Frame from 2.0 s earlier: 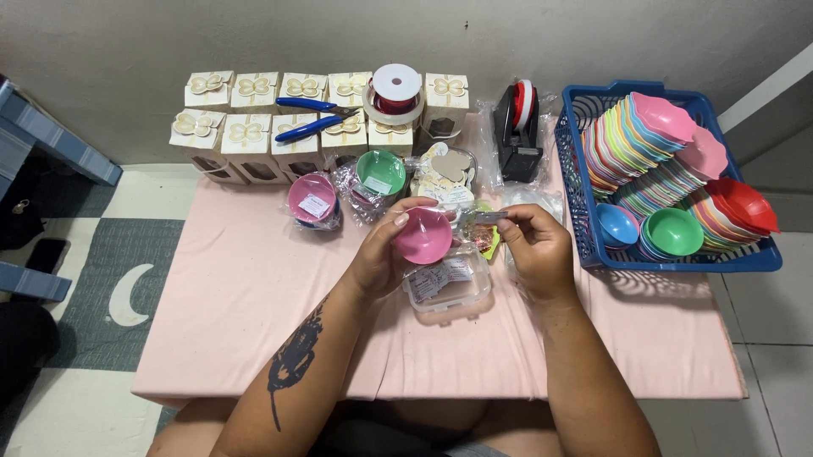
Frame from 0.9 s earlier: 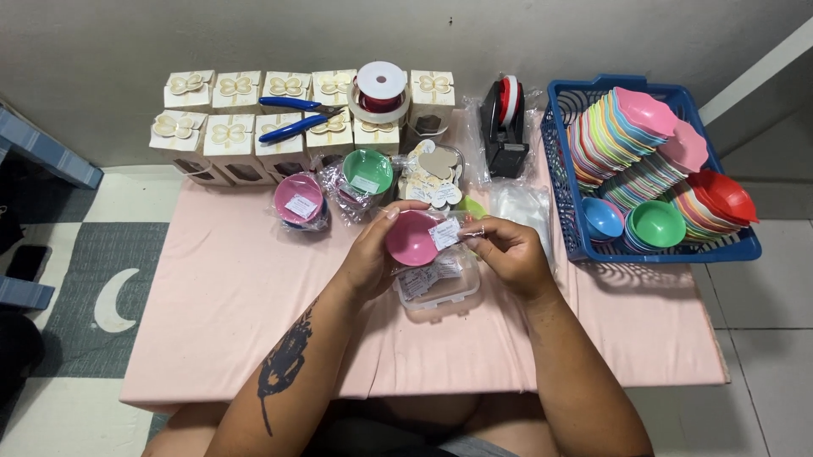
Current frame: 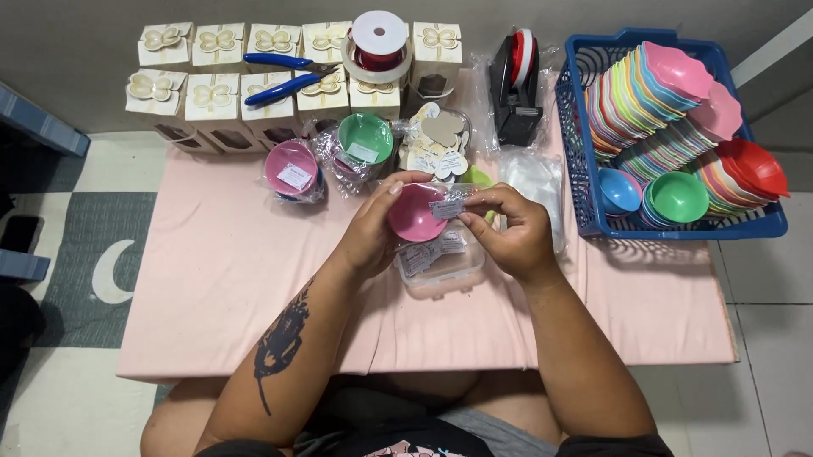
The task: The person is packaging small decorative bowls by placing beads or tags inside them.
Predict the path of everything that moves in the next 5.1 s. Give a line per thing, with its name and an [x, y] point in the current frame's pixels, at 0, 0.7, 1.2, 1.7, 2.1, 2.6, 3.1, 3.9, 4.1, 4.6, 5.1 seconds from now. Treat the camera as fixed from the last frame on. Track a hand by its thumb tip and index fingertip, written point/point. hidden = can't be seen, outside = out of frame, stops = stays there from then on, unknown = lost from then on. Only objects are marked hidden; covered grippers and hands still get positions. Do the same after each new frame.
small pink bowl: [417, 213] [417, 209] [423, 213] [434, 223] [428, 208] [429, 212] [431, 204] [411, 198] [405, 198] [412, 202] [429, 214]
small white paper label: [446, 208] [419, 218] [422, 225] [425, 235] [422, 207] [422, 210] [428, 205] hidden hidden hidden hidden
clear plastic bag: [445, 207] [446, 205] [448, 207] [453, 230] [451, 205] [451, 204] [456, 197] [430, 194] [422, 202] [426, 200] [440, 212]
left hand: [399, 184]/[429, 175] [403, 182]/[428, 177] [404, 184]/[435, 192] [415, 195]/[443, 194] [403, 181]/[429, 175] [411, 190]/[434, 180] [421, 202]/[400, 152] [397, 196]/[413, 172] [384, 189]/[408, 170] [393, 195]/[413, 173] [419, 214]/[433, 191]
right hand: [462, 214]/[467, 201] [445, 223]/[451, 207] [443, 242]/[449, 216] [434, 260]/[442, 243] [448, 234]/[468, 221] [468, 203]/[468, 201] [476, 196]/[475, 198] [480, 223]/[496, 201] [433, 249]/[428, 222] [432, 247]/[441, 196] [442, 235]/[468, 172]

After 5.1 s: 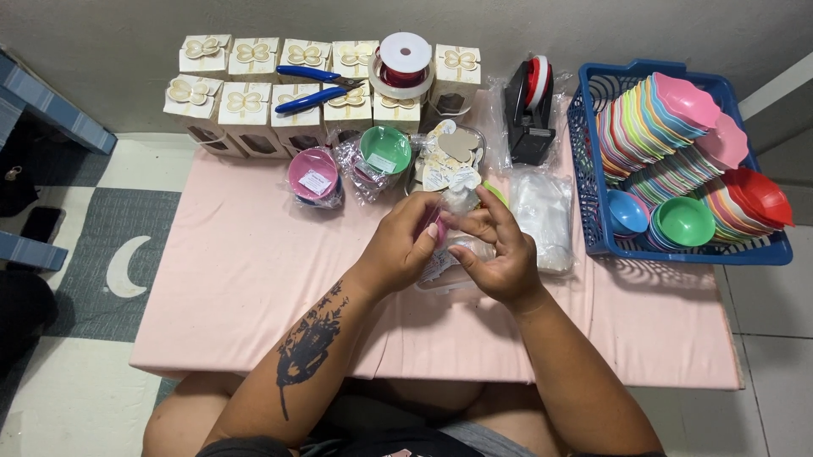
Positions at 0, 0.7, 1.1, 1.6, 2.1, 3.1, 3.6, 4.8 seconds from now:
small pink bowl: [441, 226] [437, 239] [432, 237] [434, 242] [434, 237] [437, 241] stops
clear plastic bag: [452, 225] [458, 226] [453, 227] [457, 229] [452, 229] [451, 234] [453, 239] [448, 241]
left hand: [432, 225]/[445, 205] [454, 252]/[457, 219] [447, 246]/[455, 220] [452, 257]/[458, 212] [448, 244]/[455, 212] [453, 252]/[455, 224] [445, 251]/[452, 229] [450, 258]/[452, 234]
right hand: [452, 247]/[481, 188] [460, 237]/[480, 188] [472, 226]/[524, 181] [463, 234]/[486, 195] [459, 224]/[461, 223] [468, 228]/[461, 217] [464, 248]/[462, 220] [460, 240]/[453, 249]

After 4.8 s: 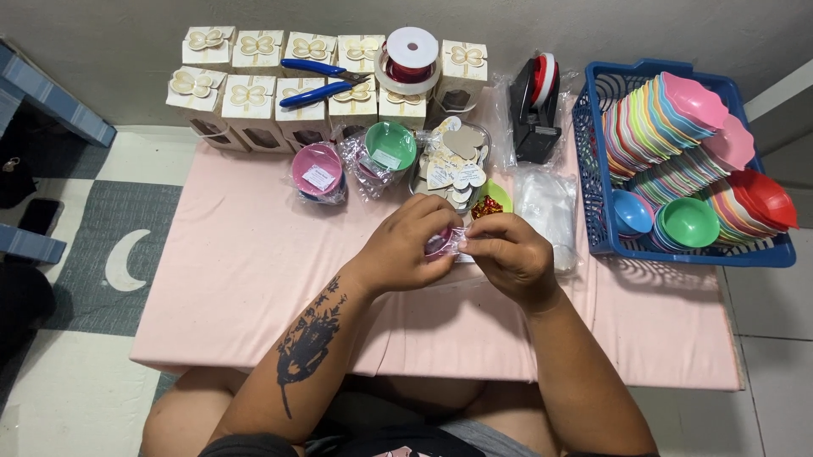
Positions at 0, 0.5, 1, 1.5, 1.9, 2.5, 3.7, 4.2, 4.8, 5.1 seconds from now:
small pink bowl: [440, 242] [440, 243] [440, 239] [443, 238] [444, 237] [447, 232] [450, 235] [446, 230] stops
clear plastic bag: [453, 239] [455, 239] [451, 232] [455, 231] [455, 230] [459, 226] stops
left hand: [454, 256]/[458, 232] [455, 248]/[458, 229] [449, 240]/[448, 222] [445, 233]/[448, 221] [458, 244]/[456, 210] [456, 236]/[458, 211] [451, 238]/[472, 209] [453, 240]/[465, 205] [465, 248]/[463, 212] [455, 231]/[461, 214]
right hand: [465, 238]/[459, 247] [469, 235]/[462, 243] [457, 233]/[453, 229] [464, 230]/[462, 217] [466, 227]/[464, 222] [469, 223]/[469, 220] [465, 231]/[464, 236] [466, 227]/[464, 229] [471, 227]/[470, 224] [470, 225]/[467, 217]

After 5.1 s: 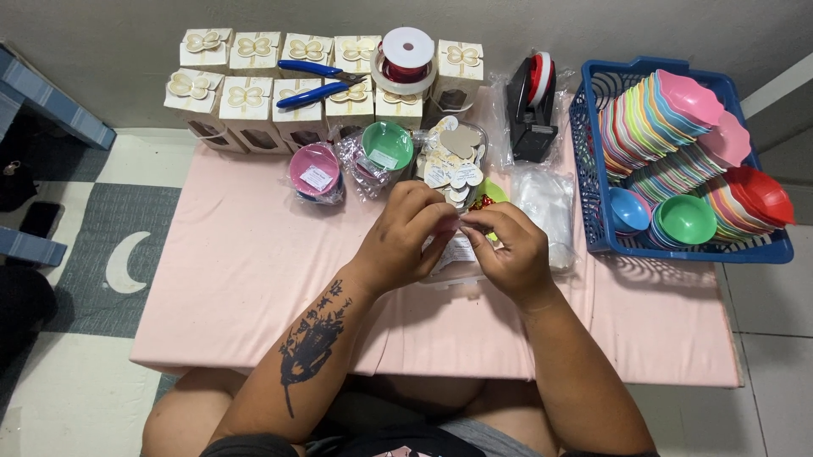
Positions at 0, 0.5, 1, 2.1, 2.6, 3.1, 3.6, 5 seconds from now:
small pink bowl: [446, 225] [444, 211] [436, 240] [436, 259] stops
clear plastic bag: [456, 221] [454, 219] [451, 238] [449, 240] [451, 234] [452, 236] [452, 237] [448, 241]
red twist tie: hidden hidden hidden hidden hidden hidden [483, 216] [463, 230]
left hand: [452, 229]/[457, 212] [457, 238]/[446, 234] [454, 255]/[457, 223] [453, 236]/[454, 241] stops
right hand: [467, 224]/[464, 215] [464, 222]/[461, 221] [458, 239]/[452, 240] [525, 192]/[520, 187] [492, 222]/[486, 215] [487, 227]/[483, 215] [489, 220]/[488, 215] [468, 230]/[471, 232]

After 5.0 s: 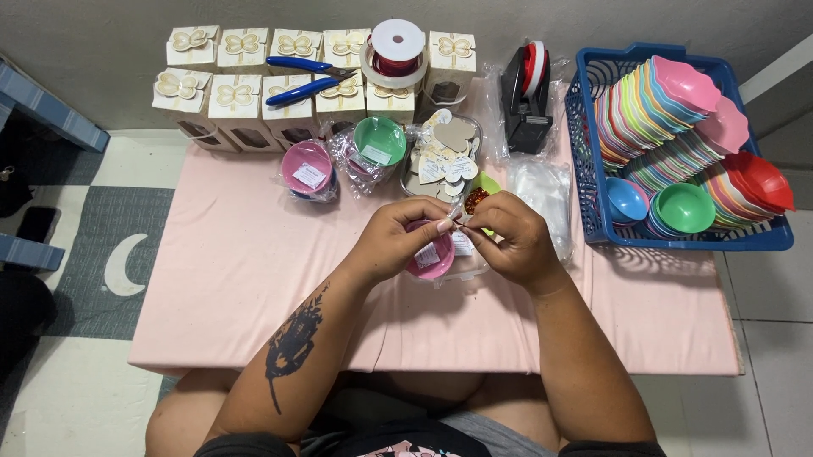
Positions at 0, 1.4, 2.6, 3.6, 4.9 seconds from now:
small pink bowl: [429, 253] [438, 255] [448, 250] [450, 241] [446, 246]
small white paper label: [427, 255] [433, 256] hidden hidden [441, 244]

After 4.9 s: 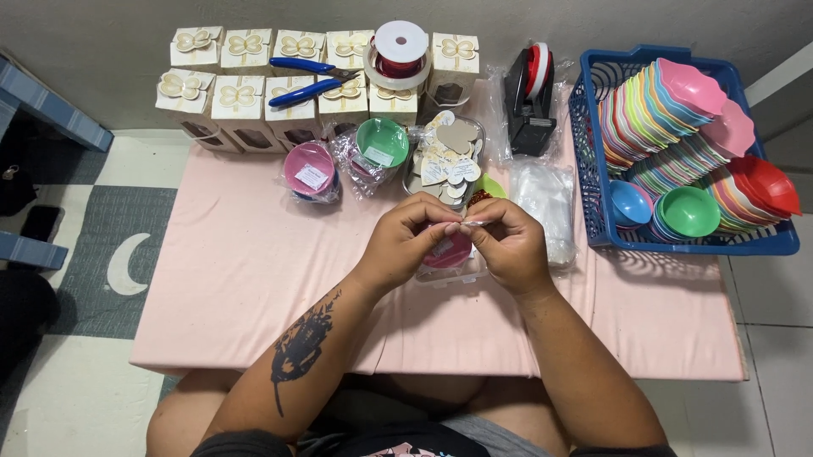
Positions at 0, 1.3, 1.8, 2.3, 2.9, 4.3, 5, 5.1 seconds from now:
small pink bowl: [447, 248] [434, 261] [443, 241] [441, 247] [439, 254] [443, 247] [438, 256] [439, 256]
small white paper label: [442, 246] [432, 264] hidden hidden hidden hidden [434, 259] [434, 260]
right hand: [462, 226]/[471, 222] [459, 228]/[462, 211] [459, 220]/[460, 218] [457, 222]/[458, 226] [462, 231]/[463, 238] [464, 222]/[464, 223] stops

